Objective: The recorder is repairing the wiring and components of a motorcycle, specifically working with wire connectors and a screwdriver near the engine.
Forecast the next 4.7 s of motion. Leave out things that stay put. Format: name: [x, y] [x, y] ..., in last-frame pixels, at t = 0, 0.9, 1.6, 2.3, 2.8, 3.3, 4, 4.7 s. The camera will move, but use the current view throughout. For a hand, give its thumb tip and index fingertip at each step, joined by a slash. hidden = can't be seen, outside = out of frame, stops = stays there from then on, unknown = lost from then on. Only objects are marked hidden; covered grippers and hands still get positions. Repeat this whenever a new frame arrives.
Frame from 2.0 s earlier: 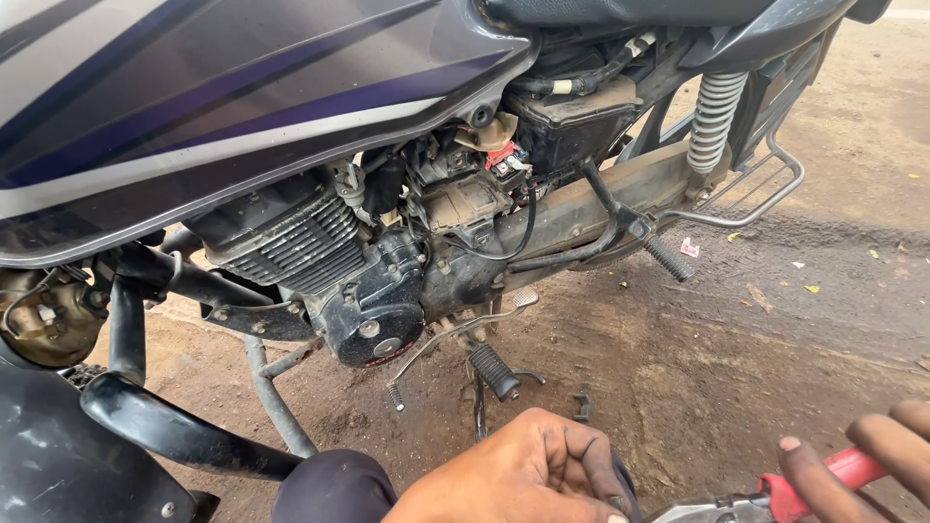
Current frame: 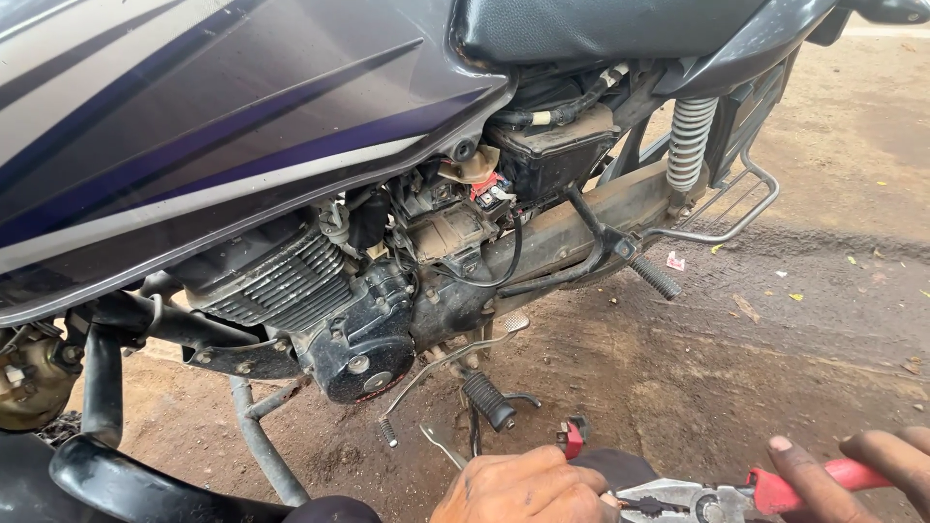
red-handled pliers: [756, 498] [735, 489] [725, 423] hidden hidden hidden hidden hidden
black battery cable with red terminal boot and connector: [575, 443] [560, 445] [571, 464] [526, 433] [533, 388] [542, 269] [515, 276] [560, 272]
left hand: [596, 520]/[598, 509] [585, 514]/[573, 507] [563, 436]/[558, 421] [479, 363]/[482, 344] [461, 320]/[471, 304] [472, 227]/[481, 222] [470, 226]/[471, 223] [487, 217]/[445, 198]
right hand: [790, 505]/[781, 451] [760, 500]/[768, 429] [771, 430]/[782, 373] unknown

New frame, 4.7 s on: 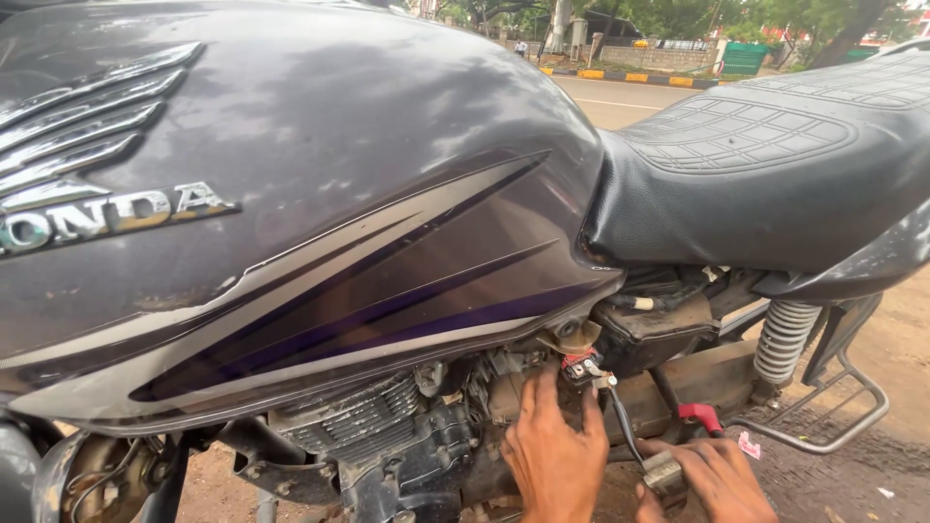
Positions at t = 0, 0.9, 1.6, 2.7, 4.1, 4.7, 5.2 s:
black battery cable with red terminal boot and connector: [661, 471] [651, 484] [638, 446] [639, 435] [625, 438] [629, 405] [617, 432]
starter relay with red plug and translucent cover: [581, 365] [580, 386] [573, 388] [562, 390] [564, 385] [563, 388] [564, 394]
left hand: [590, 393]/[547, 360] [586, 420]/[557, 372] [578, 418]/[555, 377] [567, 416]/[547, 383] [569, 420]/[546, 373] [563, 424]/[539, 372] [569, 406]/[547, 369]
right hand: [641, 486]/[651, 433] [648, 497]/[644, 447] [647, 476]/[647, 417] [623, 452]/[630, 408] [593, 422]/[610, 407] [604, 420]/[617, 394] [607, 443]/[620, 404]

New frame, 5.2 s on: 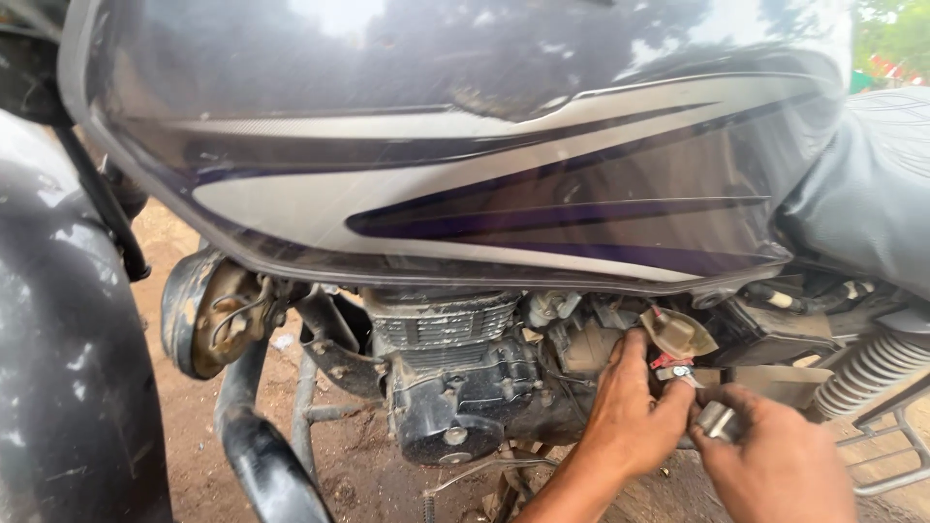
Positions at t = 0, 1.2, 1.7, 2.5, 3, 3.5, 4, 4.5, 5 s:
black battery cable with red terminal boot and connector: [715, 420] hidden outside [724, 494] [736, 508] [733, 507] [730, 509] [725, 506] [723, 505]
blue-handled screwdriver: hidden outside outside [847, 366] [837, 365] [768, 372] [783, 335] [802, 346] [799, 349]
starter relay with red plug and translucent cover: [670, 366] hidden [703, 436] [702, 378] [714, 389] [708, 391] [709, 389] [706, 388] [700, 388]
right hand: [693, 427]/[713, 393] outside unknown

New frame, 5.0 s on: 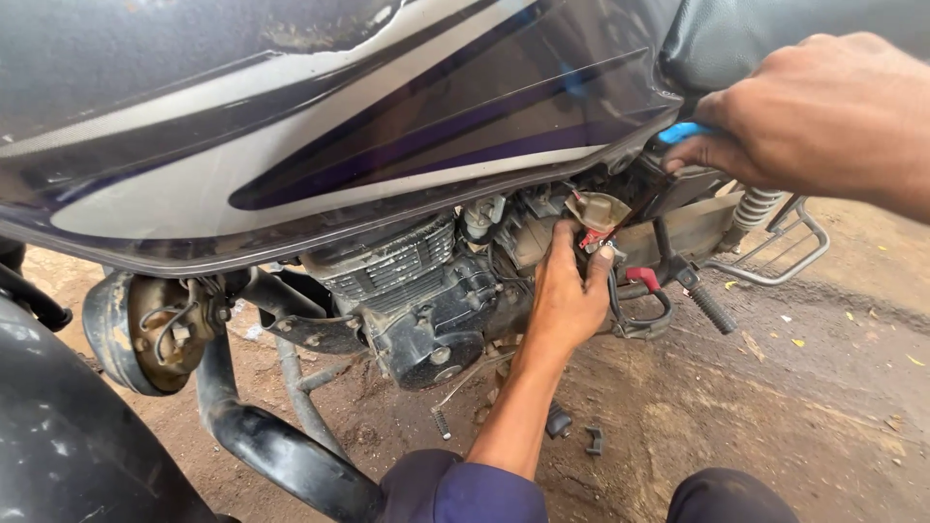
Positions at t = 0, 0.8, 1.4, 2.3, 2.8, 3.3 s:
black battery cable with red terminal boot and connector: [632, 330] [638, 332] [649, 330] [624, 343] [604, 350] [596, 342]
blue-handled screwdriver: [661, 177] [656, 173] [664, 186] [697, 177] [718, 211] [765, 223]
left hand: [605, 249]/[583, 223] [603, 272]/[578, 224] [608, 270]/[585, 222] [585, 244]/[585, 238] [577, 234]/[594, 223] [578, 231]/[593, 223]
right hand: [676, 170]/[724, 136] [652, 124]/[659, 110] [666, 84]/[682, 98] [729, 170]/[724, 146] [732, 214]/[712, 206] [802, 185]/[792, 212]

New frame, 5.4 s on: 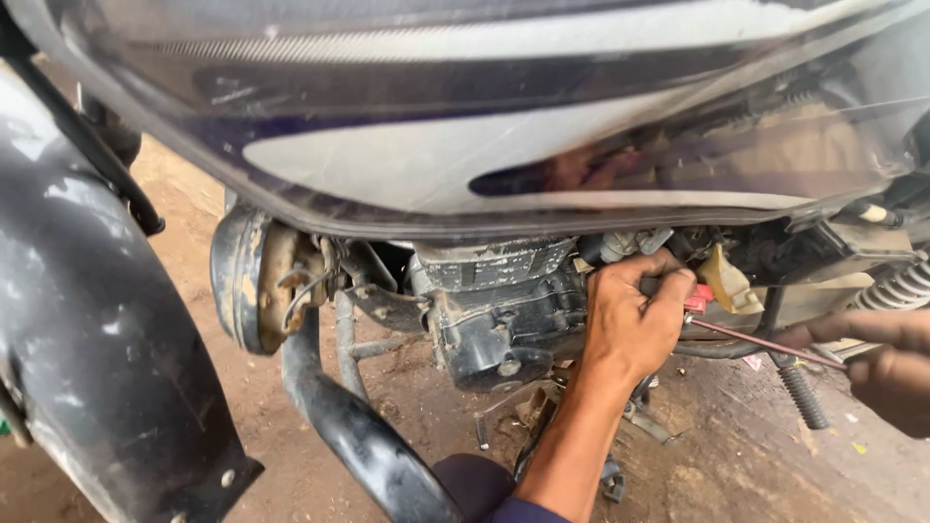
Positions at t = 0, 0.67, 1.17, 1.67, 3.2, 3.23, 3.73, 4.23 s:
black battery cable with red terminal boot and connector: [636, 411] [625, 415] [656, 424] [643, 425] [617, 411] [616, 409] [636, 421] [631, 420]
blue-handled screwdriver: hidden [811, 348] [836, 348] [824, 334] [802, 375] [808, 371] [795, 332] [789, 314]
starter relay with red plug and translucent cover: [689, 296] [663, 297] [680, 309] [670, 305] [656, 297] [656, 296] [664, 303] [663, 302]
left hand: [682, 271]/[691, 283] [661, 279]/[674, 287] [728, 348]/[700, 296] [720, 334]/[681, 298] [659, 279]/[659, 293] [660, 283]/[661, 294] [723, 345]/[677, 291] [718, 339]/[677, 303]

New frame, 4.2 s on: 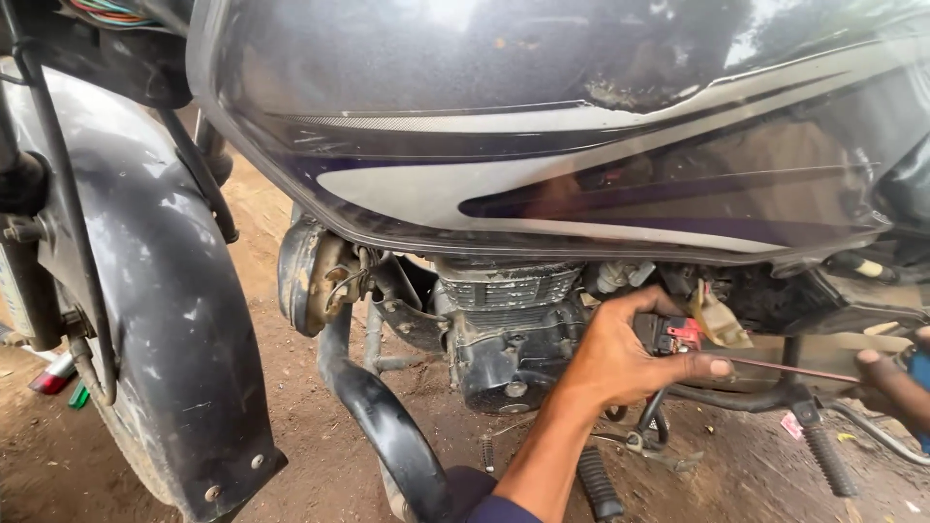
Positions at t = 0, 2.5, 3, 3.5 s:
black battery cable with red terminal boot and connector: [636, 440] [665, 446] [657, 450] [638, 443]
blue-handled screwdriver: [821, 373] hidden hidden [796, 369]
starter relay with red plug and translucent cover: [673, 334] [695, 336] [684, 338] [688, 338]
left hand: [720, 371]/[687, 337] [720, 372]/[688, 317] [712, 372]/[690, 340] [678, 308]/[685, 302]

